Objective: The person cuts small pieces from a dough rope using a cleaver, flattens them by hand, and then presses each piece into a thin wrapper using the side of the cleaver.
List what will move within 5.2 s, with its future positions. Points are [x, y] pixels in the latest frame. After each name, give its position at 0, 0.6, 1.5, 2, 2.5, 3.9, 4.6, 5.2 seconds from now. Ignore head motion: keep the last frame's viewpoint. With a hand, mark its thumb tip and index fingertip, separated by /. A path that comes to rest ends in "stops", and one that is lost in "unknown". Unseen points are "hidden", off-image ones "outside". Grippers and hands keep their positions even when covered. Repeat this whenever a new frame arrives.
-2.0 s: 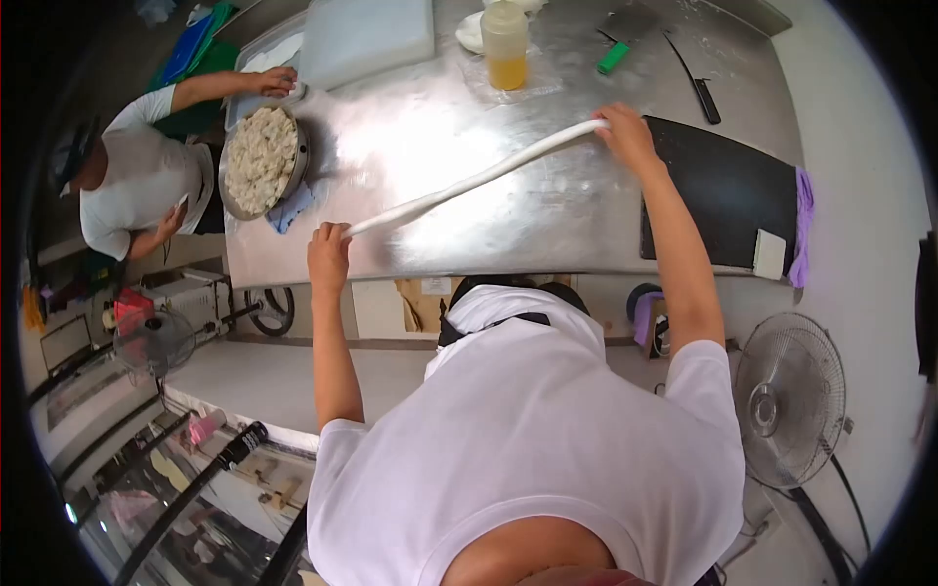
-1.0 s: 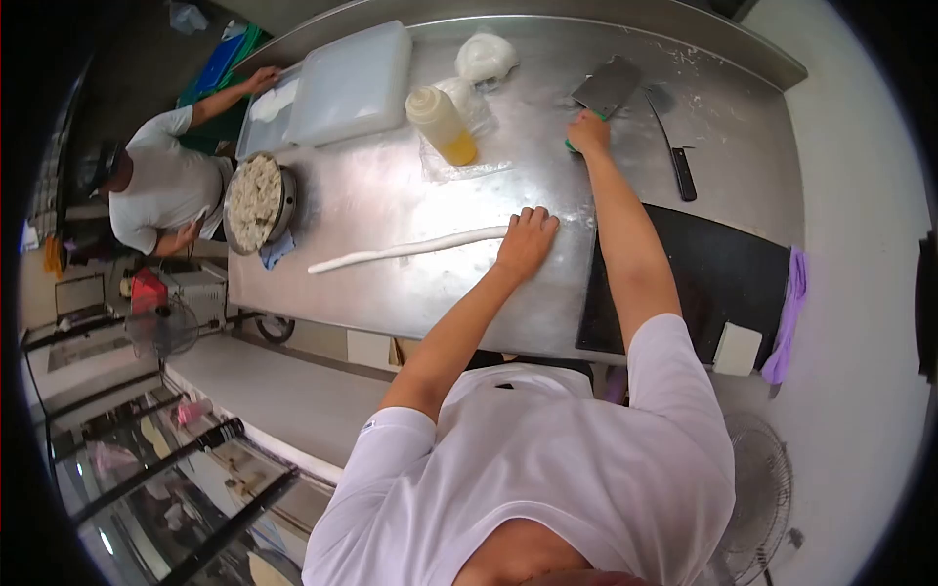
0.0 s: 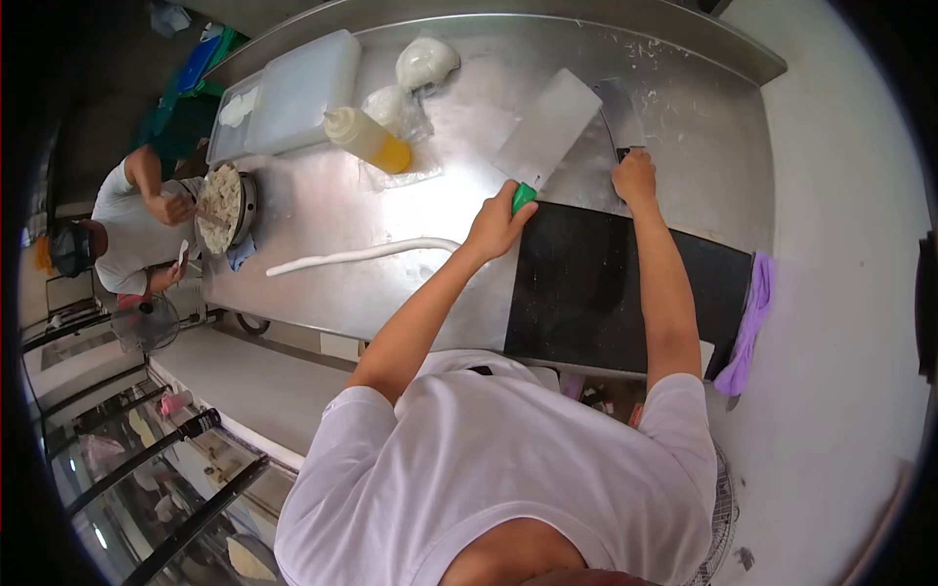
green-handled cleaver: [547, 138] [539, 125] [548, 124] [542, 150] [539, 129] [509, 132] [530, 151] [516, 143]
black-handled cleaver: [620, 129] [579, 127] [538, 132] [558, 129] [527, 152] [569, 101] [551, 126] [546, 175]
left hand: [533, 201]/[518, 192] [524, 183]/[509, 170] [526, 185]/[511, 173] [523, 210]/[508, 195] [517, 200]/[503, 186] [451, 221]/[461, 210] [468, 248]/[475, 236] [462, 238]/[468, 228]
right hand: [617, 160]/[637, 147] [602, 158]/[618, 176] [567, 154]/[593, 167] [584, 145]/[612, 160] [574, 148]/[603, 161] [595, 146]/[608, 154] [588, 153]/[599, 169] [583, 204]/[595, 214]

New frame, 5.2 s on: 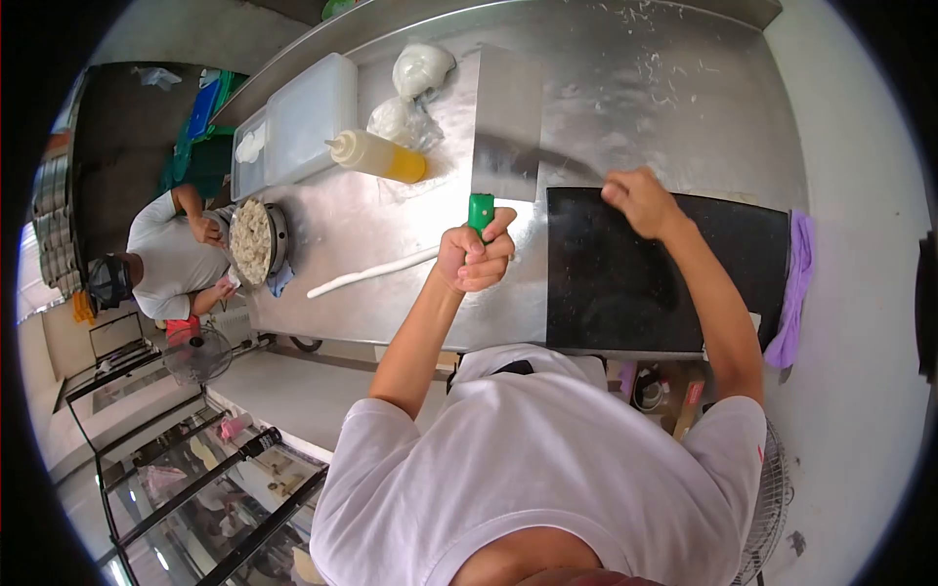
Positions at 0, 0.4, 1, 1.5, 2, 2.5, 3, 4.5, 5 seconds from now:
green-handled cleaver: [504, 138] [499, 124] [498, 126] [486, 179] [542, 191] [686, 216] [532, 283] [615, 381] [608, 422]
black-handled cleaver: [554, 161] [547, 174] [560, 114] [642, 98] [649, 105] stops
small white dough piece: hidden hidden hidden hidden hidden hidden hidden [499, 283] [612, 329]
left hand: [474, 241]/[480, 230] [472, 222]/[477, 211] [470, 231]/[478, 219] [472, 280]/[477, 266] [537, 269]/[525, 257] [512, 252]/[481, 234] [446, 308]/[445, 293] [507, 283]/[508, 271] [617, 324]/[643, 315]
right hand: [597, 185]/[614, 192] [594, 194]/[610, 202] [604, 147]/[620, 163] [643, 115]/[666, 117] [532, 227]/[535, 208] [667, 237]/[666, 230] [556, 316]/[566, 308] [587, 402]/[586, 405] [577, 436]/[572, 439]

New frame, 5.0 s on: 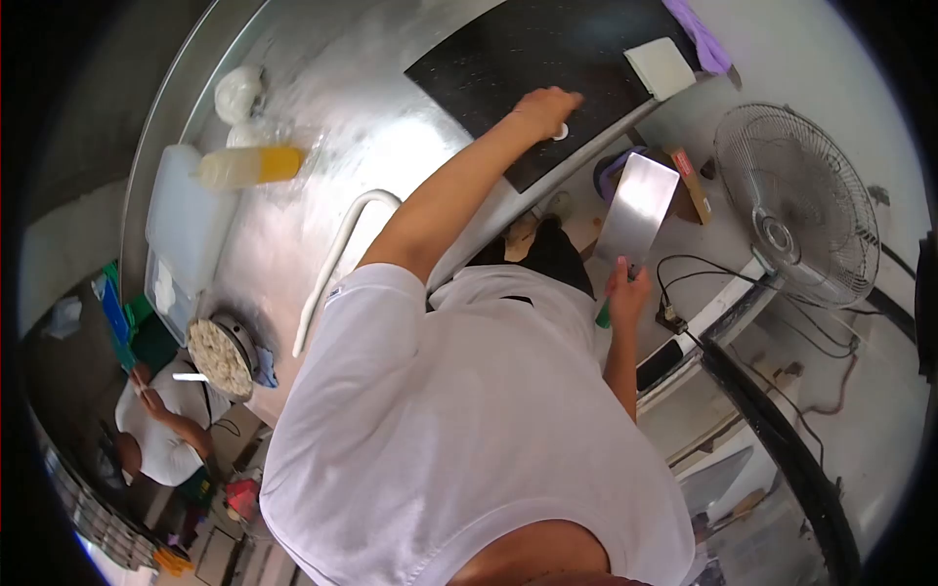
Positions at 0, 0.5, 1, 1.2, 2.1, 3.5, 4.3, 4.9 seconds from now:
green-handled cleaver: [635, 217] [654, 213] [679, 77] [673, 79] [620, 189] [567, 140] [571, 132] [596, 106]
left hand: [560, 126]/[574, 102] [617, 123]/[617, 91] [614, 144]/[604, 100] [611, 135]/[598, 95] [580, 66]/[562, 41] [587, 169]/[625, 128] [600, 152]/[625, 101] [622, 121]/[625, 59]
right hand: [621, 252]/[620, 262] [653, 237]/[642, 251] [684, 94]/[673, 106] [673, 97]/[668, 114] [623, 208]/[628, 228] [568, 173]/[603, 157] [583, 173]/[607, 146] [613, 151]/[628, 112]

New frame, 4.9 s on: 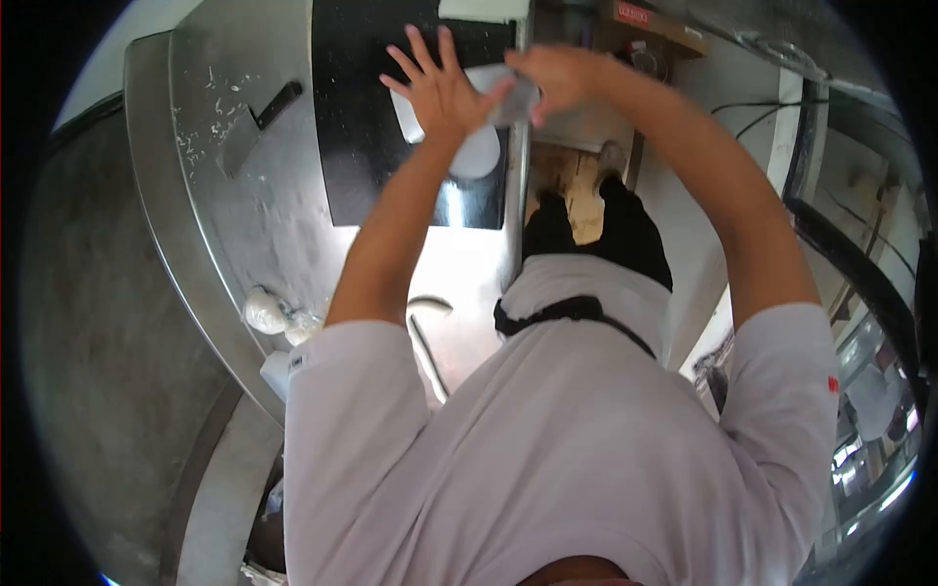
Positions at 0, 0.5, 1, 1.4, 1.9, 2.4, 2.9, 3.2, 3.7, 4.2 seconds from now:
green-handled cleaver: [476, 97] [481, 84] [470, 94] [467, 83] [492, 63] [504, 163] [528, 225] [528, 195] [506, 106] [497, 105]
small white dough piece: [472, 151] [472, 151] [472, 151] [472, 151] [472, 151] [471, 159] [383, 144] [368, 163] outside outside
left hand: [513, 80]/[443, 25] [513, 69]/[451, 7] [486, 94]/[477, 19] [491, 84]/[484, 13] [467, 96]/[487, 55] [457, 143]/[473, 127] [369, 151]/[360, 149] [354, 173]/[344, 166] outside [328, 193]/[307, 213]
right hand: [537, 117]/[511, 62] [533, 110]/[517, 59] [505, 132]/[512, 80] [499, 121]/[517, 73] [502, 71]/[497, 44] [522, 188]/[526, 156] [559, 263]/[564, 235] [561, 227]/[568, 204] [548, 127]/[551, 105] [543, 121]/[535, 104]

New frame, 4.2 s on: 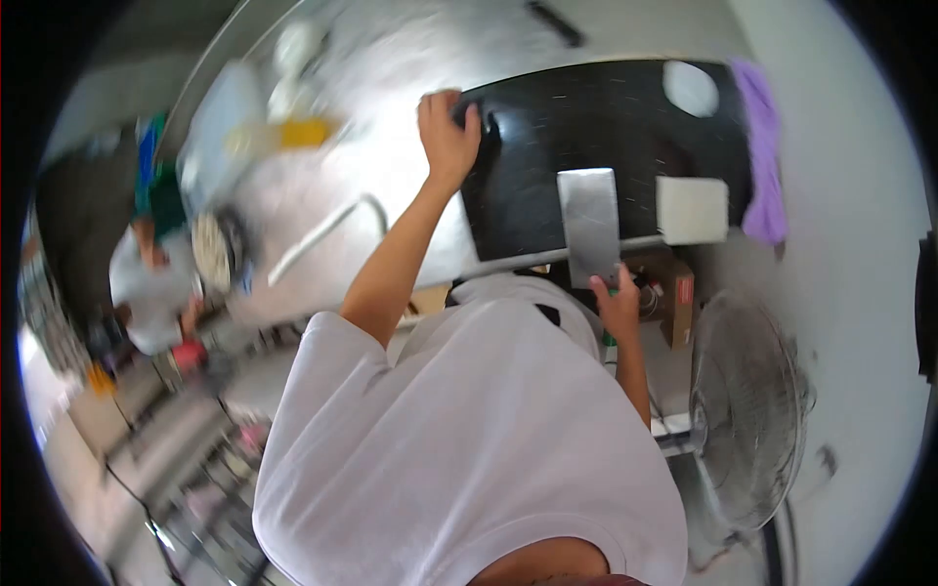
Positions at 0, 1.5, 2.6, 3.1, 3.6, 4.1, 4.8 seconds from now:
green-handled cleaver: [591, 234] [607, 318] [715, 225] [618, 326] [531, 239] [579, 204] [548, 236]
left hand: [480, 105]/[454, 86] [541, 220]/[548, 211] [589, 254]/[604, 208] [647, 190]/[646, 154] [561, 244]/[589, 196] [602, 224]/[649, 179] [555, 265]/[618, 244]
right hand: [589, 277]/[599, 262] [572, 339]/[585, 339] [698, 241]/[690, 255] [604, 336]/[587, 349] [527, 269]/[548, 265] [547, 244]/[590, 239] [533, 266]/[579, 268]

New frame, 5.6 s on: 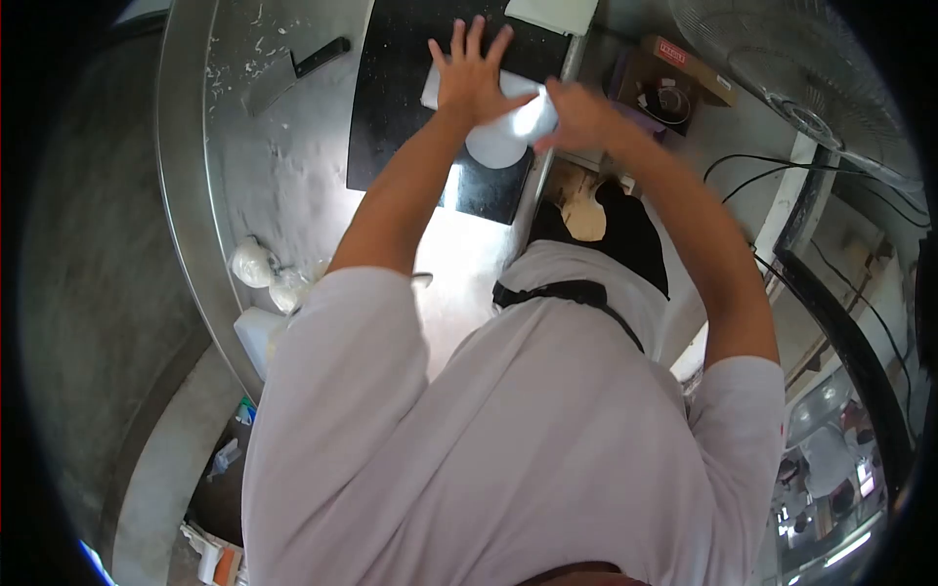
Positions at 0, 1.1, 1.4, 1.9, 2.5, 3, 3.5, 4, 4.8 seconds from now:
green-handled cleaver: [501, 103] [532, 88] [506, 124] [518, 74] [524, 147] [513, 206] [558, 212] [582, 98] [576, 59]
small white dough piece: [497, 141] [497, 141] [497, 141] [497, 141] [497, 151] [482, 137] [467, 123] [450, 92] outside
left hand: [536, 93]/[511, 26] [565, 77]/[516, 8] [526, 117]/[516, 46] [536, 57]/outside [492, 131]/[517, 119] [483, 119]/[489, 100] [464, 109]/[449, 81] [441, 93]/[431, 84] outside
right hand: [541, 144]/[552, 92] [566, 122]/[560, 74] [542, 164]/[554, 111] [541, 101]/[546, 61] [541, 175]/[541, 141] [546, 235]/[555, 208] [584, 255]/[593, 228] [622, 137]/[621, 111] [621, 90]/[619, 68]

